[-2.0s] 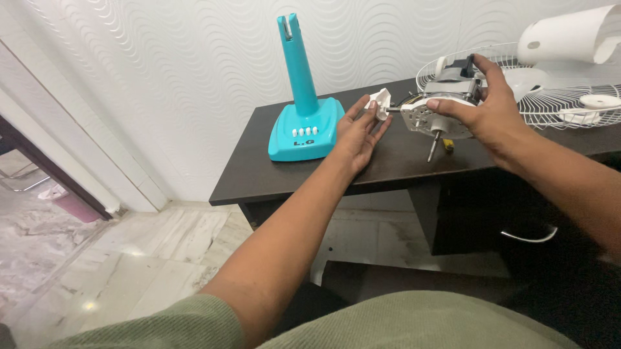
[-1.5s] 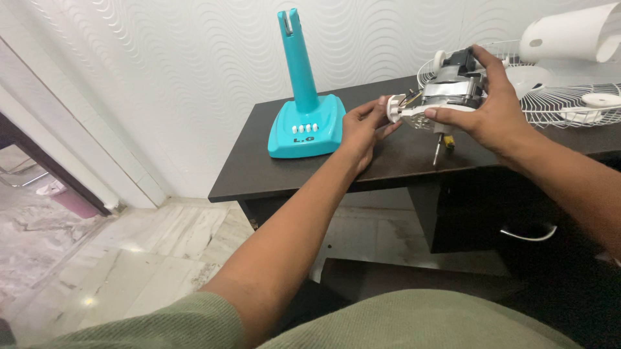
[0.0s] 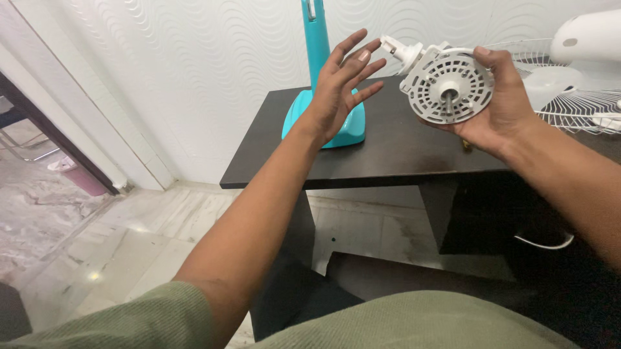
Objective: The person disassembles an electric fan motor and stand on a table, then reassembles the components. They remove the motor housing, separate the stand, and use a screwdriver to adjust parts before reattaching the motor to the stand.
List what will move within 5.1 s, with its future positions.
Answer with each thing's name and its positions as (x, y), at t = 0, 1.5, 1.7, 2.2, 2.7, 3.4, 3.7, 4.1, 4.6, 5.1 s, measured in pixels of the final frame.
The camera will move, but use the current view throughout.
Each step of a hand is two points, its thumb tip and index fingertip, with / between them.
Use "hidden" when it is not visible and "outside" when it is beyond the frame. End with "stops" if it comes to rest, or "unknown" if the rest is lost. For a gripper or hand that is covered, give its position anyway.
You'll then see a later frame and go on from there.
fan motor with white plate and bracket: (446, 84) (482, 82) (487, 86) (486, 107) (495, 89) (447, 86) (424, 79) (377, 84) (349, 104) (332, 110)
turquoise fan stand: (322, 87) (297, 87) (298, 88) (309, 89) (339, 91) stops
left hand: (366, 57)/(363, 32) (325, 83)/(323, 40) (324, 99)/(342, 60) (332, 109)/(355, 83) (353, 71)/(310, 49) (373, 60)/(383, 82) (367, 69)/(369, 72) (343, 106)/(337, 76) (333, 141)/(318, 98) (334, 124)/(320, 86)
right hand: (476, 53)/(437, 57) (521, 49)/(472, 47) (525, 57)/(477, 55) (519, 81)/(484, 75) (534, 59)/(492, 54) (458, 75)/(457, 39) (429, 78)/(424, 32) (388, 105)/(365, 41) (370, 128)/(323, 75) (363, 137)/(307, 86)

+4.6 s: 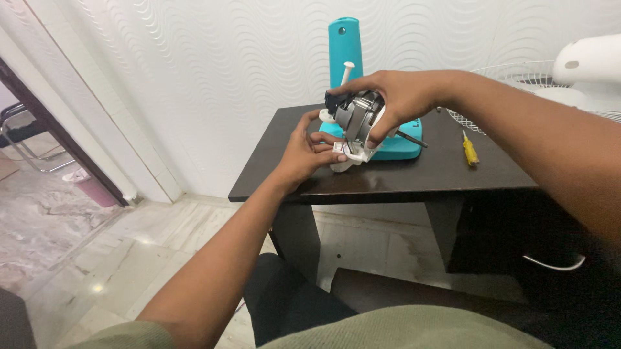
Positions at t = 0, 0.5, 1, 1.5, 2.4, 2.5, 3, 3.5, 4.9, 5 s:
fan motor with white plate and bracket: (357, 120) (341, 126) (326, 115) (307, 115) (292, 108) (287, 106) (283, 107) (277, 105) (271, 108) (271, 107)
turquoise fan stand: (353, 103) (353, 103) (353, 103) (353, 103) (385, 117) (392, 119) (389, 123) (397, 115) (419, 125) (419, 124)
left hand: (341, 156)/(327, 114) (342, 140)/(329, 102) (318, 122)/(308, 106) (300, 122)/(288, 112) (273, 113)/(291, 112) (269, 109)/(289, 108) (263, 113)/(285, 117) (257, 117)/(281, 114) stops
right hand: (378, 145)/(333, 92) (371, 153)/(316, 102) (340, 147)/(328, 61) (353, 130)/(377, 76) (378, 100)/(379, 92) (387, 100)/(386, 96) (366, 120)/(388, 95) (368, 120)/(377, 50) (398, 141)/(368, 109) (398, 139)/(368, 109)

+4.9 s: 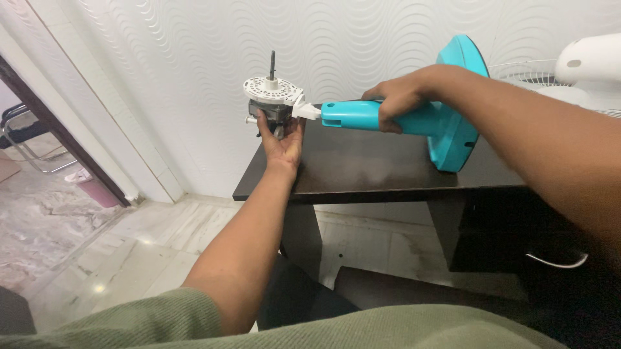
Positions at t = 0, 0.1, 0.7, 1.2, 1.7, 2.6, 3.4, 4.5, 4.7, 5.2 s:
fan motor with white plate and bracket: (273, 103) (273, 102) (280, 102) (294, 104) (297, 105) (295, 111) (295, 113) (304, 131) stops
turquoise fan stand: (422, 114) (422, 114) (433, 110) (439, 104) (450, 99) (448, 106) (449, 103) (437, 111) (437, 112) (441, 113)
left hand: (258, 113)/(279, 110) (259, 113)/(280, 110) (271, 112)/(285, 112) (276, 106)/(289, 107) (275, 105)/(288, 114) (276, 113)/(292, 120) (275, 112)/(290, 117) (289, 133)/(299, 142) (292, 141)/(305, 152) (292, 154)/(299, 170)
right hand: (400, 133)/(370, 103) (400, 132)/(370, 103) (401, 135)/(376, 92) (403, 145)/(376, 97) (412, 135)/(387, 85) (409, 144)/(382, 94) (412, 142)/(384, 94) (374, 154)/(346, 122) stops

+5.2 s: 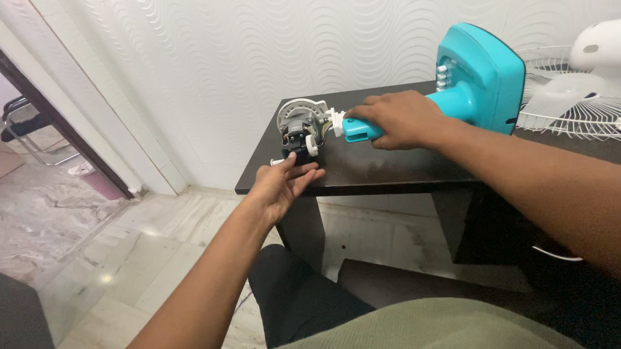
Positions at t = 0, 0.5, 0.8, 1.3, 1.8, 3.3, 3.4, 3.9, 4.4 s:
fan motor with white plate and bracket: (302, 128) (309, 125) (303, 123) (303, 129) (307, 115) (300, 115) (300, 116) (299, 115) (301, 123)
turquoise fan stand: (446, 104) (449, 106) (447, 103) (446, 104) (452, 98) (438, 102) (436, 101) (434, 100) (431, 78)
left hand: (292, 149)/(300, 165) (338, 139)/(327, 99) (358, 161)/(343, 114) (353, 162)/(344, 118) (357, 150)/(341, 105) (350, 149)/(347, 108) (350, 146)/(346, 110) (351, 137)/(345, 109) (346, 126)/(340, 103)
right hand: (378, 148)/(351, 115) (378, 148)/(350, 115) (374, 149)/(350, 117) (377, 150)/(349, 118) (370, 147)/(366, 106) (367, 146)/(366, 106) (364, 144)/(367, 106) (472, 43)/(479, 30) (516, 89)/(517, 85)

